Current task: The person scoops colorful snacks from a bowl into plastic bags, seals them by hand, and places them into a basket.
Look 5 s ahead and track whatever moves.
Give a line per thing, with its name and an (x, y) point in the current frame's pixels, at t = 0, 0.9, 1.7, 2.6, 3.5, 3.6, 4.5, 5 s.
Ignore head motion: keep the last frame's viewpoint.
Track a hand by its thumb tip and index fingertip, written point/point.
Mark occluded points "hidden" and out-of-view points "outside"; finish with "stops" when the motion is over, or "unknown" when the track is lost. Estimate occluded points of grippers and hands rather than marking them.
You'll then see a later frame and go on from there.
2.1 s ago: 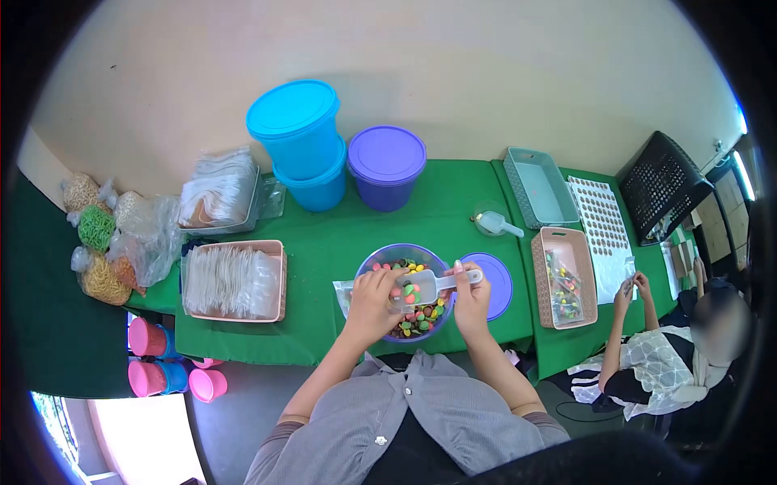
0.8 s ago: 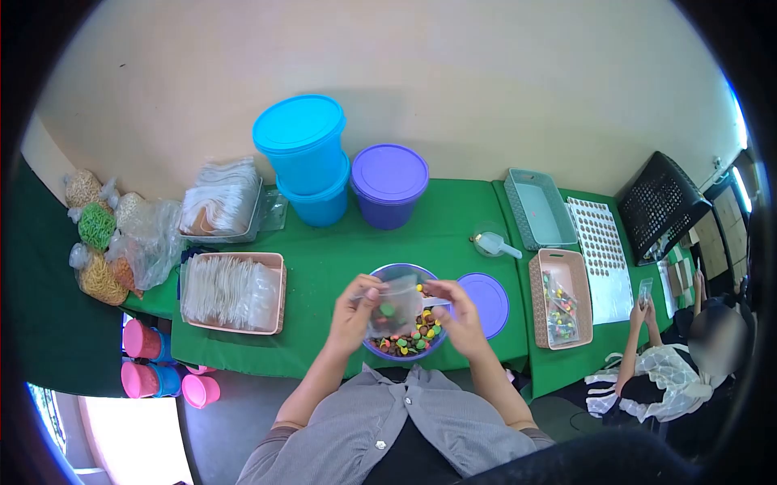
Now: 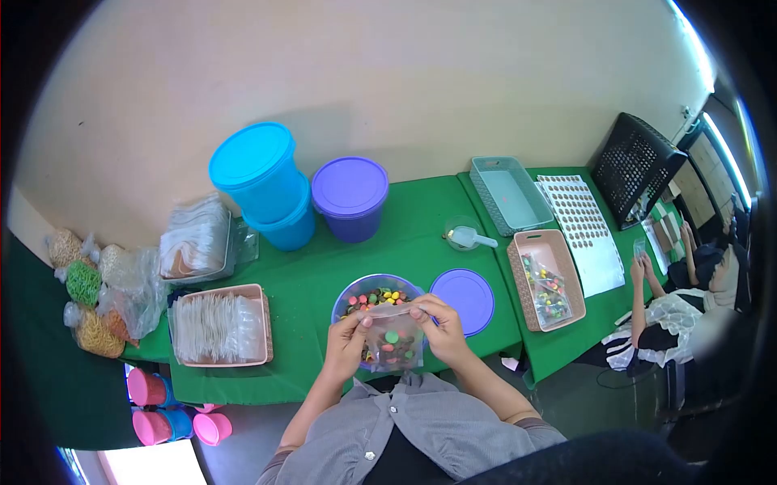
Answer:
clear plastic scoop: (385, 314) (385, 314) (385, 314) (385, 314) (385, 314) (385, 314) (384, 291) (371, 296)
clear zip bag: (393, 338) (544, 285) stops
clear zip bag: hidden (241, 328) (345, 312) (369, 327) (350, 338) (338, 338) (330, 305) (328, 304)
left hand: (366, 318)/(374, 318) (235, 347)/(227, 347) (350, 318)/(346, 309) (386, 338)/(370, 298) (357, 337)/(335, 313) (343, 337)/(324, 314) (342, 305)/(320, 289) (340, 304)/(317, 289)
right hand: (412, 313)/(408, 313) (488, 271)/(488, 263) (369, 325)/(365, 307) (376, 337)/(381, 331) (369, 366)/(363, 325) (362, 372)/(355, 324) (397, 301)/(398, 291) (376, 294)/(383, 294)

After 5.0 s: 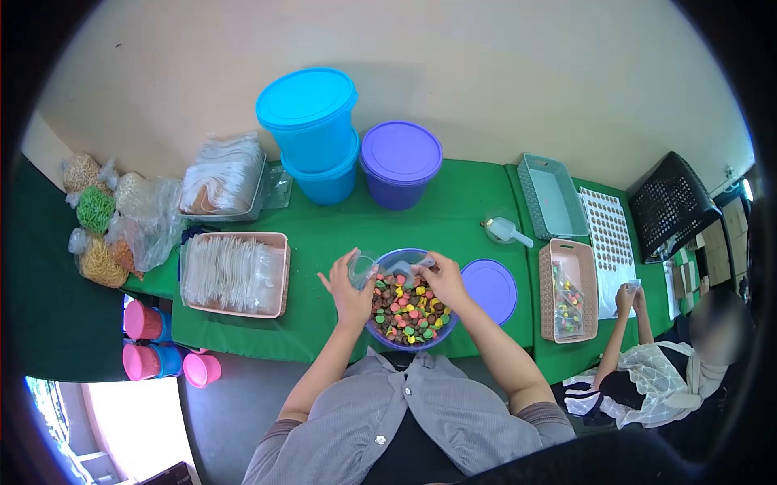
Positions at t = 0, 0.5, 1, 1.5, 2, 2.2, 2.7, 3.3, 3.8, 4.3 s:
clear plastic scoop: (409, 270) (402, 279) (399, 289) (415, 285) (492, 279) (481, 294) (498, 291) (449, 313) (422, 310) (449, 283)
clear zip bag: (362, 269) (361, 269) (361, 269) (323, 258) (422, 302) (434, 298) (387, 293) (352, 275) (352, 277) (377, 272)
right hand: (413, 269)/(419, 270) (413, 267)/(416, 270) (410, 273)/(411, 278) (436, 271)/(432, 274) (526, 267)/(521, 272) (497, 280)/(496, 286) (500, 289)/(506, 294) (452, 303)/(454, 304) (422, 302)/(419, 303) (475, 268)/(470, 274)

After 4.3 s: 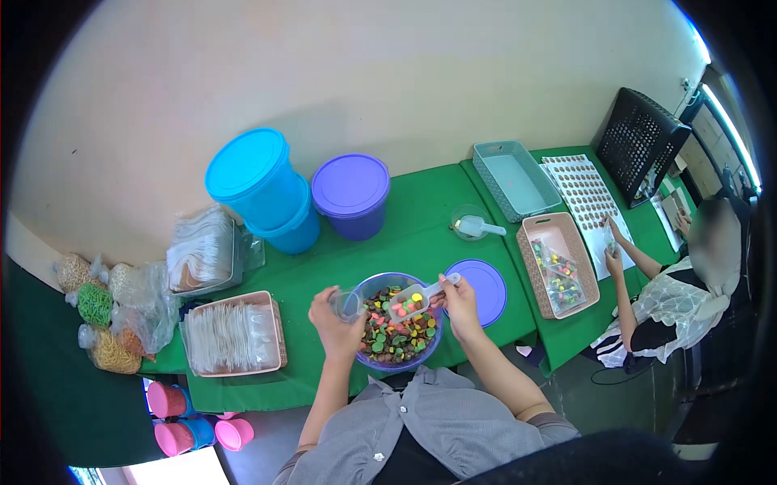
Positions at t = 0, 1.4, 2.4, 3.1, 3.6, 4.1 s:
clear plastic scoop: (419, 298) (408, 322) (389, 336) stops
clear zip bag: (346, 307) (336, 313) (408, 303) (385, 336) (383, 349) (386, 356)
left hand: (362, 311)/(331, 290) (309, 300)/(310, 278) (390, 337)/(384, 303) (396, 342)/(381, 316) (384, 337)/(378, 336) (375, 325)/(380, 323)
right hand: (442, 276)/(439, 284) (421, 305)/(421, 308) (415, 318)/(407, 302) (401, 328)/(391, 314) (396, 332)/(394, 324) (405, 320)/(400, 320)

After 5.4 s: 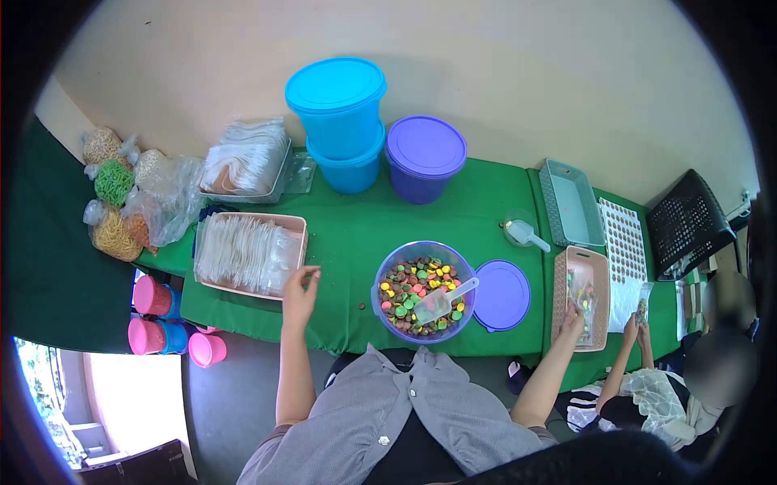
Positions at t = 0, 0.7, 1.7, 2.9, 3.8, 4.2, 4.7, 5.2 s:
clear zip bag: hidden hidden hidden (269, 258) (428, 251) (451, 255) (405, 279) (397, 278)
clear zip bag: hidden hidden hidden (264, 258) (377, 243) (264, 243) (280, 259) (280, 259)
left hand: (316, 274)/(317, 271) (368, 318)/(367, 310) (362, 319)/(358, 314) (271, 279)/(262, 268) (378, 276)/(363, 279) (267, 252)/(257, 246) (404, 282)/(389, 242) (411, 299)/(419, 290)
right hand: (579, 305)/(577, 303) (442, 318)/(449, 303) (449, 336)/(450, 328) (417, 305)/(414, 294) (426, 284)/(422, 276) (474, 267)/(467, 262) (424, 296)/(419, 293) (434, 302)/(435, 285)

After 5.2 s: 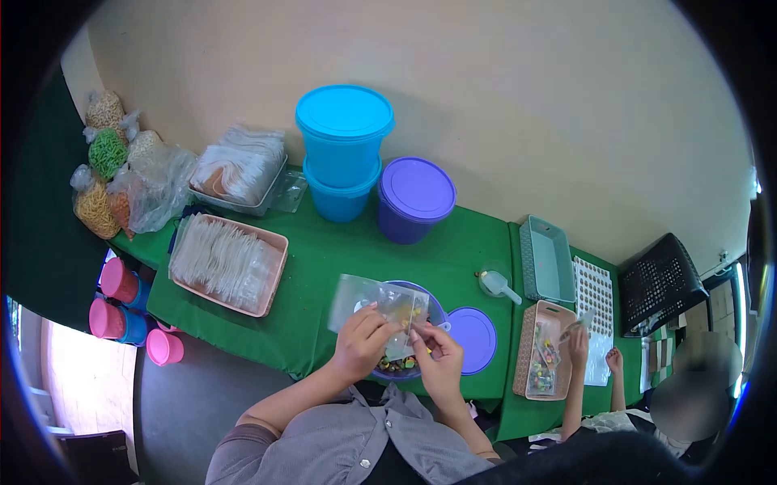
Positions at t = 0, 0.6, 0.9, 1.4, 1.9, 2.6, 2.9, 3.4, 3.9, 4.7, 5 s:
clear plastic scoop: (418, 339) (418, 339) (418, 339) (418, 339) (418, 339) (418, 339) (410, 343) (423, 322) (405, 329) (396, 330) (394, 318)
clear zip bag: (379, 313) (391, 335) (390, 345) (397, 343) (378, 367) (360, 379) (313, 337) (346, 303) (351, 308) stops
left hand: (390, 334)/(399, 327) (403, 355)/(407, 336) (397, 351)/(405, 331) (400, 345)/(401, 325) (405, 384)/(390, 351) (389, 388)/(367, 364) (349, 331)/(322, 309) (357, 304)/(346, 286) (361, 309)/(351, 294) stops
right hand: (412, 340)/(414, 324) (404, 345)/(416, 356) (407, 347)/(419, 351) (397, 364)/(404, 351) (412, 326)/(394, 327) (376, 379)/(374, 341) (402, 344)/(408, 320) (427, 330)/(434, 325) (404, 325)/(407, 327) (403, 328)/(403, 341) (416, 306)/(415, 302)

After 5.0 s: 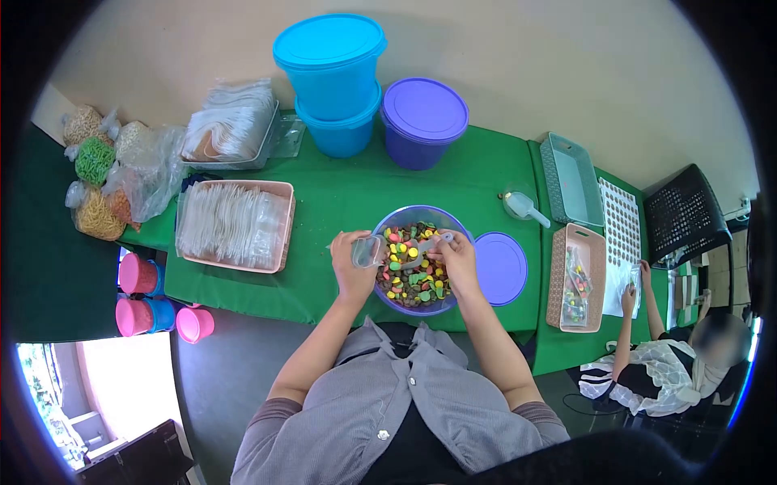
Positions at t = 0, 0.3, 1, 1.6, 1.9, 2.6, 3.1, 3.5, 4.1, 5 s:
clear plastic scoop: (416, 251) (417, 250) (464, 249) (462, 253) (495, 246) (436, 245) stops
clear zip bag: (368, 251) (368, 251) (375, 258) (412, 265) (421, 250) (428, 274) (428, 280) (560, 250) (582, 286) (582, 286)
clear zip bag: (266, 228) (266, 228) (266, 228) (266, 228) (266, 228) (266, 228) (266, 228) (270, 222) (260, 193) (403, 269)
left hand: (379, 248)/(366, 236) (380, 247)/(367, 236) (406, 277)/(406, 232) (438, 282)/(433, 239) (436, 266)/(408, 225) (420, 253)/(419, 245) (416, 261)/(421, 261) (286, 219)/(271, 206) (271, 220)/(258, 213) (411, 303)/(421, 270)
right hand: (439, 236)/(437, 231) (447, 235)/(435, 236) (511, 245)/(500, 236) (490, 242)/(492, 229) (537, 246)/(532, 232) (442, 266)/(443, 246) (438, 267)/(435, 264) (583, 269)/(582, 264) (561, 257)/(566, 250) (405, 300)/(428, 300)

